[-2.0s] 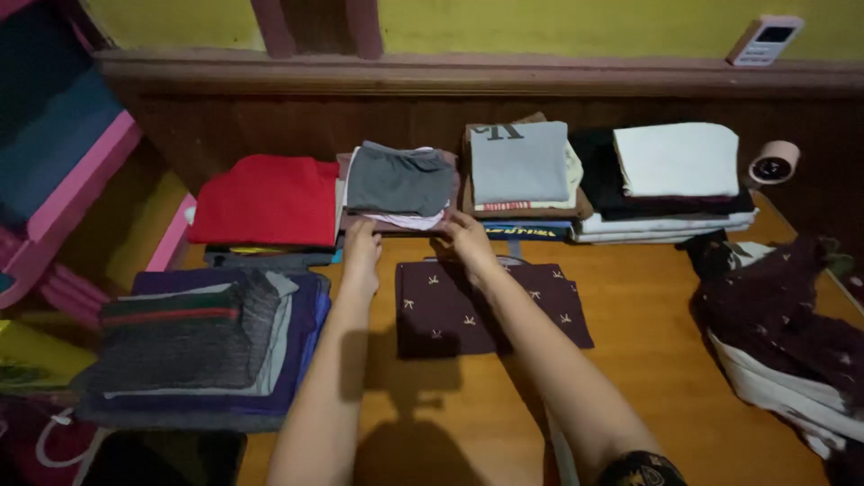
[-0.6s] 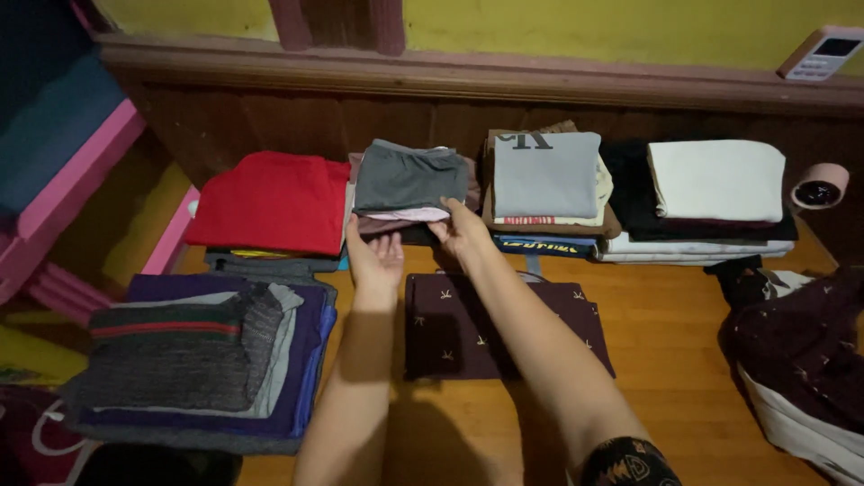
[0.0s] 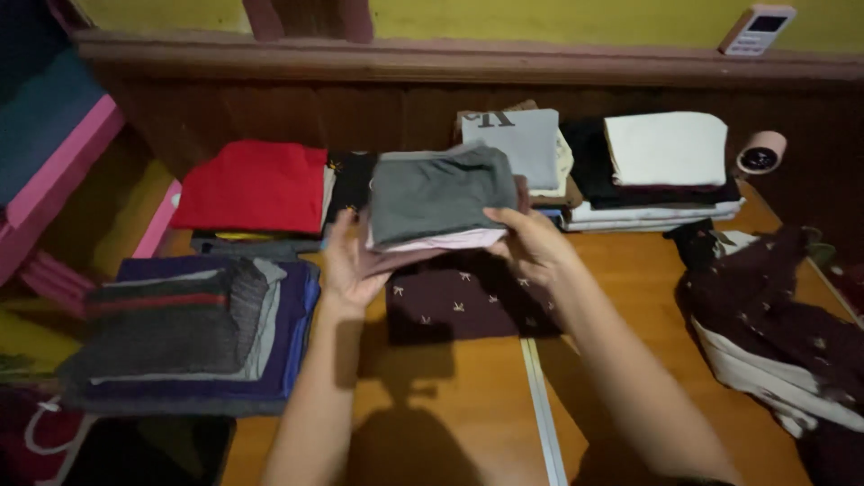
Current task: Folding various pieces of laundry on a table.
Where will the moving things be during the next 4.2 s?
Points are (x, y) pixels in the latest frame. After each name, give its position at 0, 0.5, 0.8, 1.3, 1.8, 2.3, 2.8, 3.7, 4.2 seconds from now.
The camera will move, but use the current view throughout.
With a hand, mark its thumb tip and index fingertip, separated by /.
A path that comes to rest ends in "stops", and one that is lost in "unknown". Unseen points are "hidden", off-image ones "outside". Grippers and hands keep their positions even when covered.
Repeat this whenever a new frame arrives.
stack of folded gray and pink clothes: (440, 203) (485, 286) (488, 279) (475, 293) (476, 304) (429, 233) (401, 156) (412, 166) (412, 166)
left hand: (346, 210)/(382, 197) (447, 301)/(436, 264) (457, 282)/(440, 255) (420, 280)/(364, 264) (442, 281)/(438, 279) (401, 229)/(346, 206) (375, 146)/(340, 142) (408, 164)/(402, 136) (414, 165)/(408, 132)
right hand: (490, 211)/(488, 212) (529, 299)/(526, 284) (516, 289)/(524, 274) (528, 293)/(570, 268) (516, 298)/(517, 287) (467, 233)/(495, 200) (431, 152)/(465, 126) (417, 172)/(421, 146) (436, 191)/(441, 153)

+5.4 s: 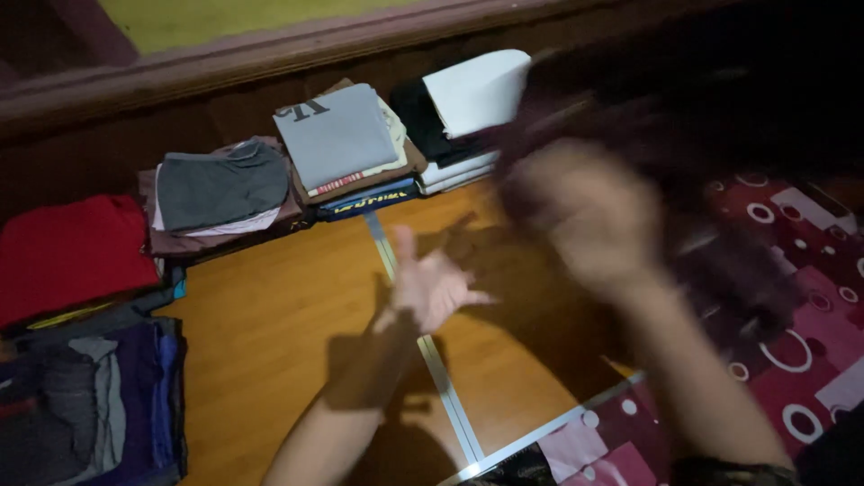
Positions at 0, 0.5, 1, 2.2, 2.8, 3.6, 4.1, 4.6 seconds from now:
maroon bow-print pants: (661, 162) (388, 378) (365, 349) (401, 389) (345, 390) (365, 384) (362, 343) (280, 289)
left hand: (445, 265)/(446, 253) (226, 326)/(239, 313) (169, 367)/(151, 346) (329, 385)/(313, 326) (212, 361)/(197, 347) (245, 403)/(216, 354) (202, 320)/(197, 306) (66, 305)/(70, 314)
right hand: (561, 196)/(542, 178) (447, 406)/(435, 334) (497, 245)/(504, 219) (447, 300)/(434, 275) (457, 304)/(479, 269) (525, 248)/(528, 229) (548, 254)/(546, 244) (580, 159)/(586, 153)

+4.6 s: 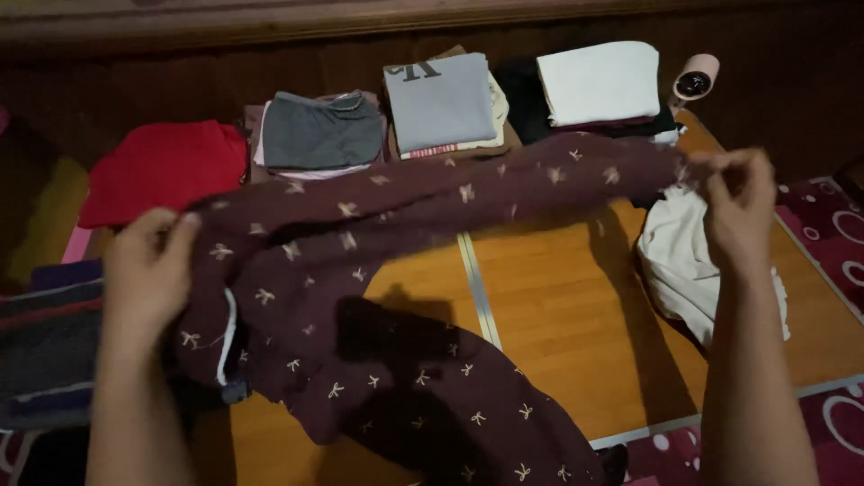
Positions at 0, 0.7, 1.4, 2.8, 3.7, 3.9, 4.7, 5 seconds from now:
maroon bow-print pants: (378, 243) (422, 293) (421, 290) (445, 305) (433, 282) stops
left hand: (191, 218)/(191, 227) (250, 251)/(240, 227) (374, 321)/(338, 259) (380, 297)/(361, 259) (379, 328)/(375, 324) (417, 336)/(403, 306) (379, 299)/(382, 287) (384, 297)/(387, 289)
right hand: (707, 169)/(717, 163) (553, 264)/(568, 222) (532, 260)/(550, 220) (577, 330)/(566, 314) (635, 300)/(641, 271) (565, 334)/(579, 310) (606, 308)/(619, 303) (601, 354)/(600, 334)

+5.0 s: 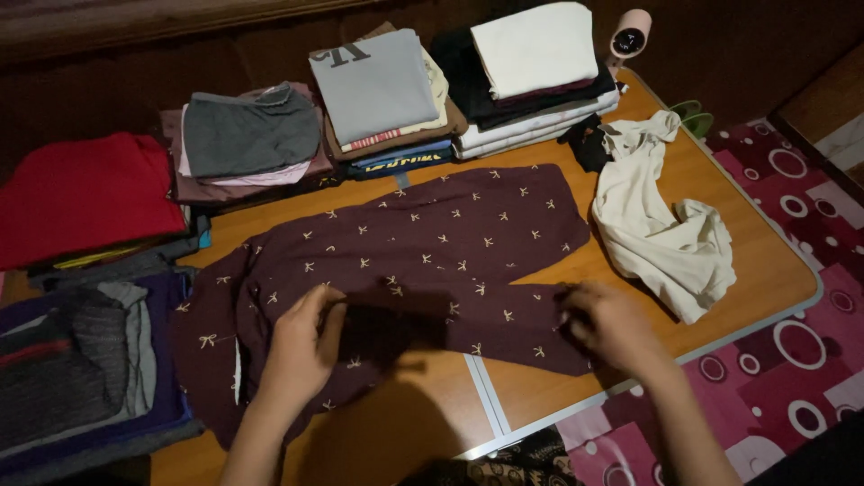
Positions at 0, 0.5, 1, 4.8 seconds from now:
maroon bow-print pants: (394, 277) (406, 263) (398, 261) (485, 280)
left hand: (340, 308)/(342, 299) (352, 216)/(337, 213) (366, 237)/(357, 227) (240, 322)/(235, 326)
right hand: (572, 329)/(568, 309) (585, 140)/(596, 137) (542, 164)/(550, 159) unknown

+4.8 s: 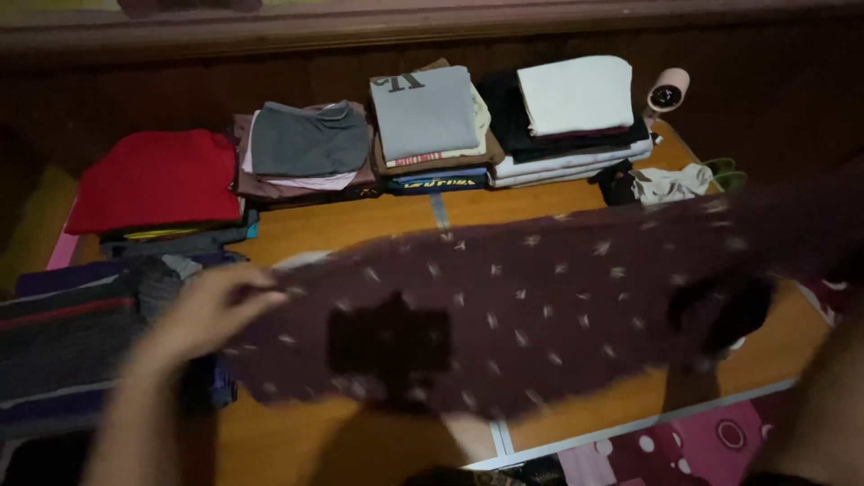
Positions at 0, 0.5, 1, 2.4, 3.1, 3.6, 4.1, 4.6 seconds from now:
maroon bow-print pants: (506, 304) (480, 285) (510, 220) (505, 301) (497, 298) (486, 287) stops
left hand: (283, 303)/(276, 306) (204, 276)/(186, 268) (230, 331)/(233, 307) (304, 334)/(289, 329) (295, 298)/(254, 250) (392, 348)/(366, 276) (409, 372)/(400, 359) (402, 359)/(394, 345)

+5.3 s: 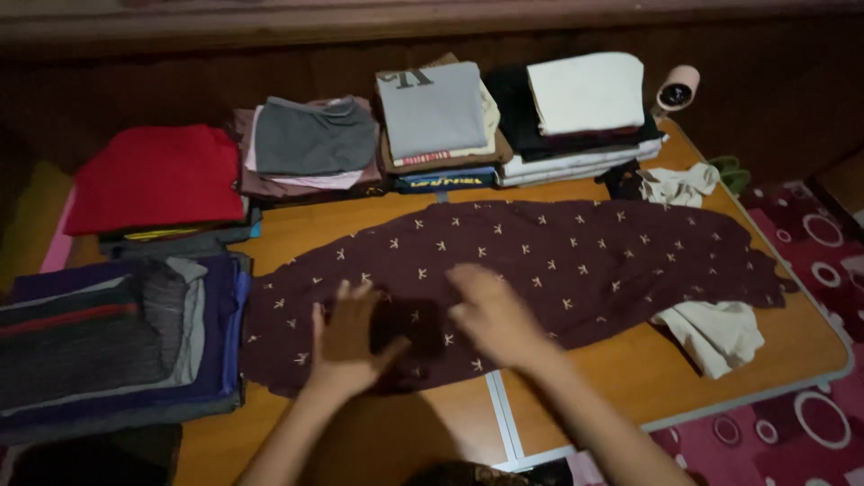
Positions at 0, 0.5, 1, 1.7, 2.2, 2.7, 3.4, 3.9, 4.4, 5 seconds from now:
maroon bow-print pants: (506, 277) (506, 277) (506, 277) (506, 277) (506, 277) (506, 277) (498, 283) (487, 283) (423, 297) (423, 297)
left hand: (402, 339)/(373, 290) (397, 377)/(348, 292) (378, 317)/(339, 266) (387, 322)/(331, 263) (410, 319)/(390, 269) (411, 327)/(387, 270) (444, 300)/(423, 255) (396, 256)/(398, 248) (373, 255)/(365, 256) (353, 278)/(358, 268)
right hand: (459, 313)/(454, 274) (531, 254)/(540, 220) (396, 273)/(390, 239) (438, 266)/(438, 231) (424, 331)/(420, 286) (653, 259)/(664, 244) (823, 285)/(810, 283) (717, 164)/(744, 139) (470, 292)/(468, 257) (474, 273)/(481, 232)

